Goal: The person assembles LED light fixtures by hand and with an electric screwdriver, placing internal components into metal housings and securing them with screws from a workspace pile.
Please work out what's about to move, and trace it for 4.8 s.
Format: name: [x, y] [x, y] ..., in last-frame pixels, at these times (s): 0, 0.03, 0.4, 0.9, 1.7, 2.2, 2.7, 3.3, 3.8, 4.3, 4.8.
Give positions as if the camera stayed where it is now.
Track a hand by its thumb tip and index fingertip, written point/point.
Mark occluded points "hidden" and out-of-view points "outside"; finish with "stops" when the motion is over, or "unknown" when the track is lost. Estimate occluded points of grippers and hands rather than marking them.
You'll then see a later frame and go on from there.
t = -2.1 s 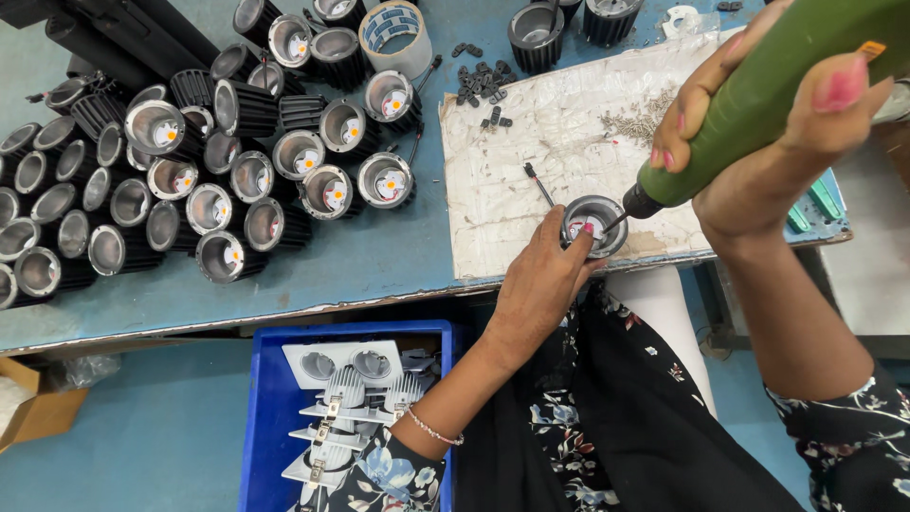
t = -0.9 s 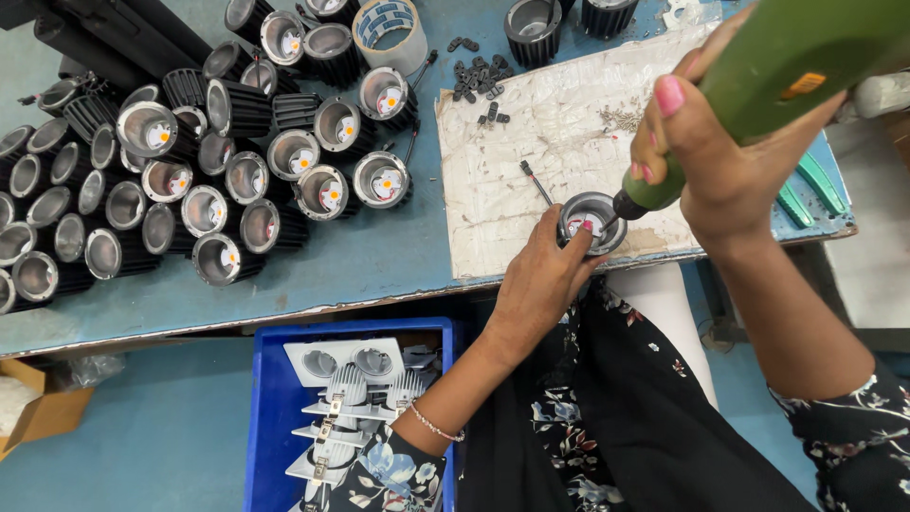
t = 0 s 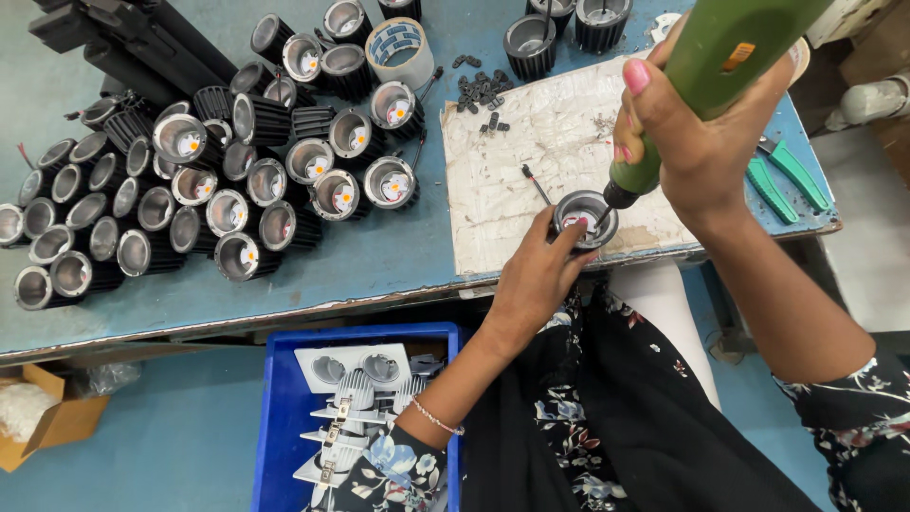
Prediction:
green electric screwdriver: [704, 71] [704, 70] [712, 64] [728, 58] [733, 73] [725, 91] [720, 81] [719, 74] [714, 76] [722, 74] [710, 66]
black finned LED housing with wire: [584, 220] [584, 221] [584, 219] [588, 220] [587, 227] [586, 239] [587, 238] [587, 230] stops
left hand: [594, 259]/[582, 222] [593, 259]/[583, 220] [590, 258]/[579, 220] [588, 257]/[586, 229] [587, 261]/[569, 199] [585, 266]/[566, 209] [591, 264]/[562, 213] [566, 267]/[578, 222] [561, 265]/[578, 226] [580, 264]/[576, 219] [585, 266]/[576, 225]
right hand: [634, 64]/[669, 70] [637, 65]/[673, 67] [636, 68]/[667, 69] [640, 70]/[671, 67] [654, 83]/[699, 53] [670, 96]/[708, 69] [663, 86]/[700, 58] [643, 83]/[673, 66] [640, 84]/[675, 63] [648, 75]/[677, 63] [794, 87]/[663, 74]

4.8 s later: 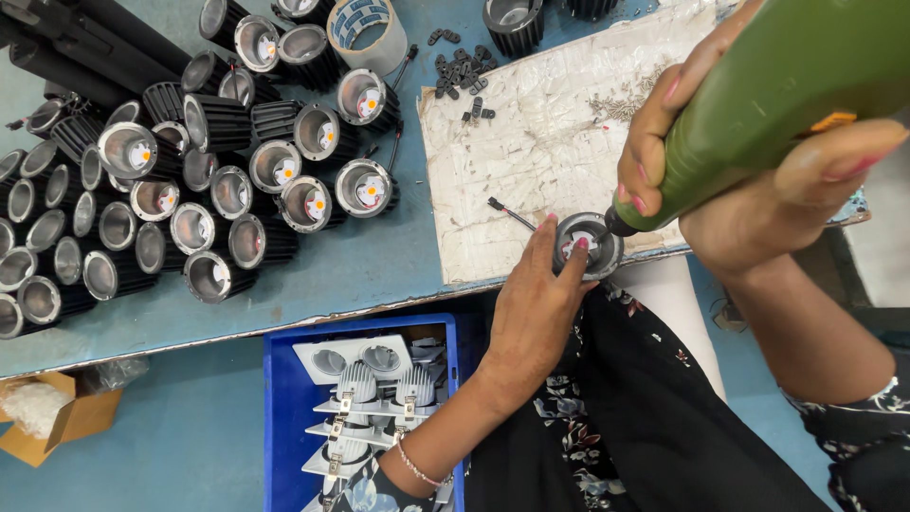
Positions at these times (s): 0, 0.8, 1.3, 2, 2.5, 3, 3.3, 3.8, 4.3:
green electric screwdriver: [754, 107] [756, 114] [764, 112] [791, 123] [826, 155] outside hidden hidden hidden
black finned LED housing with wire: [587, 246] [589, 246] [588, 246] [584, 257] [586, 259] [618, 298] [646, 314] [598, 240] [598, 226]
left hand: [591, 283]/[580, 239] [589, 283]/[582, 243] [591, 282]/[583, 245] [592, 287]/[567, 222] [587, 288]/[568, 226] [600, 312]/[607, 296] [628, 324]/[636, 324] [590, 288]/[554, 193] [612, 259]/[581, 186]
right hand: [891, 176]/[685, 96] [830, 212]/[691, 113] [801, 180]/[693, 117] outside/[767, 104] [878, 80]/[880, 69] [888, 207]/[878, 165] [670, 339]/[630, 269] [590, 280]/[597, 202] [593, 217]/[593, 187]

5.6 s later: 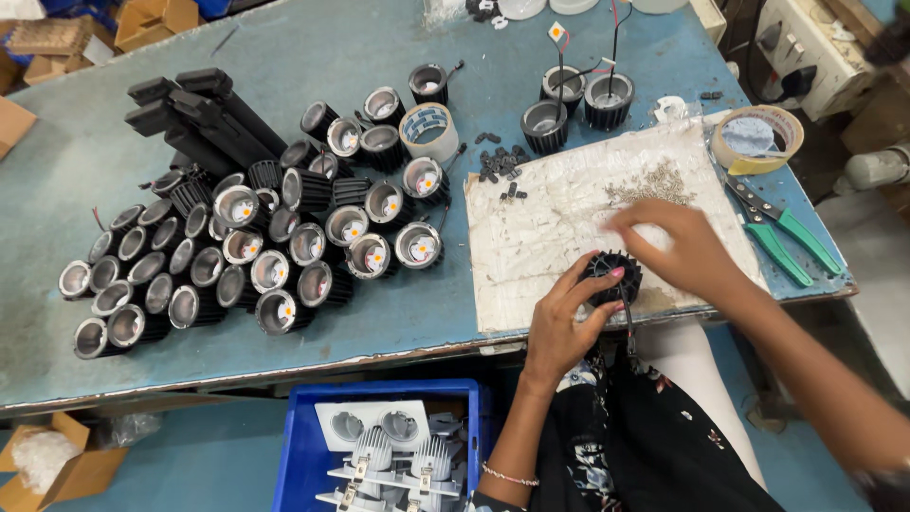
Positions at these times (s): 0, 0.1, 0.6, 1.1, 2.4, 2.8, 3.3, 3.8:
small black plastic clip: hidden hidden [518, 187] [630, 230] [622, 268] hidden hidden hidden
left hand: [620, 307]/[617, 274] [622, 307]/[619, 273] [624, 308]/[619, 273] [623, 306]/[621, 280] [613, 274]/[617, 260] [616, 272]/[619, 261] stops
right hand: [620, 237]/[607, 226] [574, 199]/[562, 184] [519, 181]/[518, 174] [639, 243]/[638, 228] [643, 284]/[626, 271] [650, 181]/[644, 171] [638, 178]/[640, 175] [681, 166]/[689, 161]

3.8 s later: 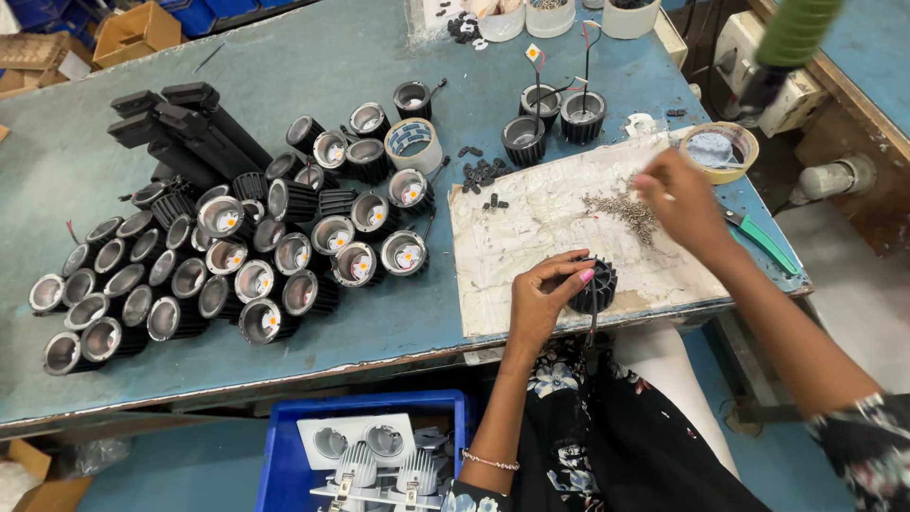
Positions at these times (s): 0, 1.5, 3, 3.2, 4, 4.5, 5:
green electric screwdriver: [786, 40] [582, 32] [700, 43] [698, 45] [695, 127] [665, 141] [646, 140]
right hand: [642, 181]/[649, 177] [565, 156]/[568, 154] [627, 168]/[645, 167] [641, 183]/[659, 151] [746, 94]/[694, 102] [747, 119]/[661, 127] [716, 119]/[633, 124]

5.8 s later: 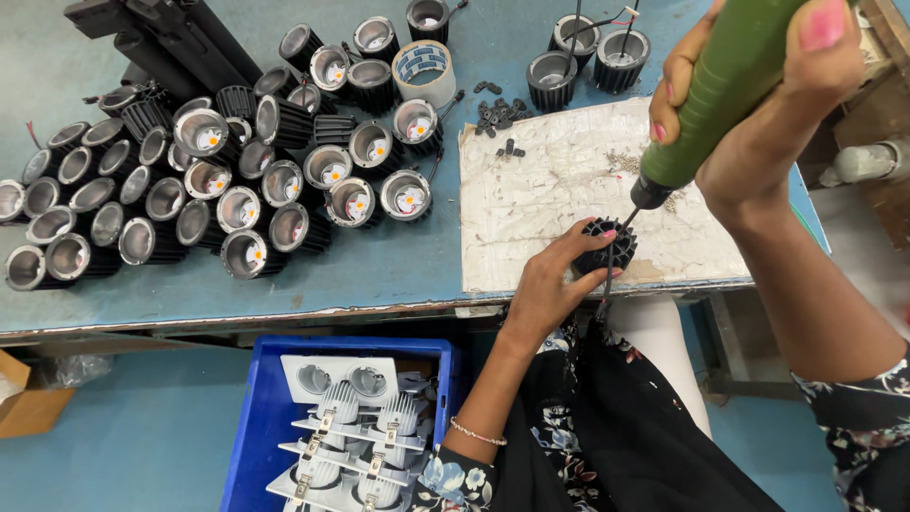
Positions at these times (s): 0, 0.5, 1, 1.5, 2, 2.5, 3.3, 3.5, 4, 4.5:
green electric screwdriver: [718, 85] [712, 85] [727, 83] [718, 88] [711, 90] [709, 82] [700, 80] [718, 78] outside outside
left hand: [614, 277]/[609, 236] [619, 275]/[606, 238] [616, 277]/[610, 240] [618, 278]/[611, 234] [617, 281]/[609, 238] [617, 276]/[606, 238] [612, 273]/[604, 238] [613, 273]/[604, 238] [611, 256]/[632, 204] [615, 145]/[623, 131]
right hand: [824, 49]/[711, 53] [813, 36]/[707, 53] [846, 46]/[709, 71] [833, 25]/[709, 78] [756, 52]/[683, 64] [663, 64]/[680, 54] [656, 70]/[667, 72] [702, 50]/[701, 57] outside outside

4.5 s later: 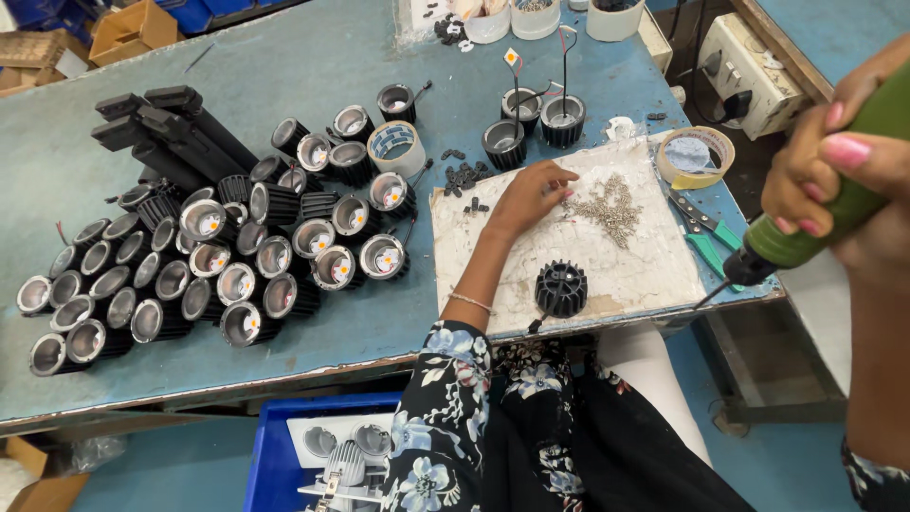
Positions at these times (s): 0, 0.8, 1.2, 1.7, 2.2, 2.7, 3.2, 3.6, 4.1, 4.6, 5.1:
green electric screwdriver: [832, 192] [822, 202] [781, 217] [756, 214] [758, 207] [793, 201] [782, 211] [783, 208] [760, 209] [753, 201] [744, 207]
left hand: [571, 195]/[577, 181] [589, 278]/[587, 272] [601, 336]/[599, 327] [604, 339]/[606, 329] [612, 335]/[606, 318] [590, 425]/[591, 373] [603, 387]/[607, 362] [711, 463]/[713, 412] [567, 324]/[544, 245] [591, 326]/[559, 267] [590, 331]/[565, 261]
right hand: [841, 155]/[840, 151] [821, 157]/[838, 137] [821, 192]/[778, 194] [893, 239]/[732, 173] [884, 210]/[740, 183] [858, 155]/[798, 180] [865, 131]/[812, 130] [820, 144]/[801, 140] [769, 152]/[772, 145] [749, 165]/[764, 157] [756, 160]/[753, 161]

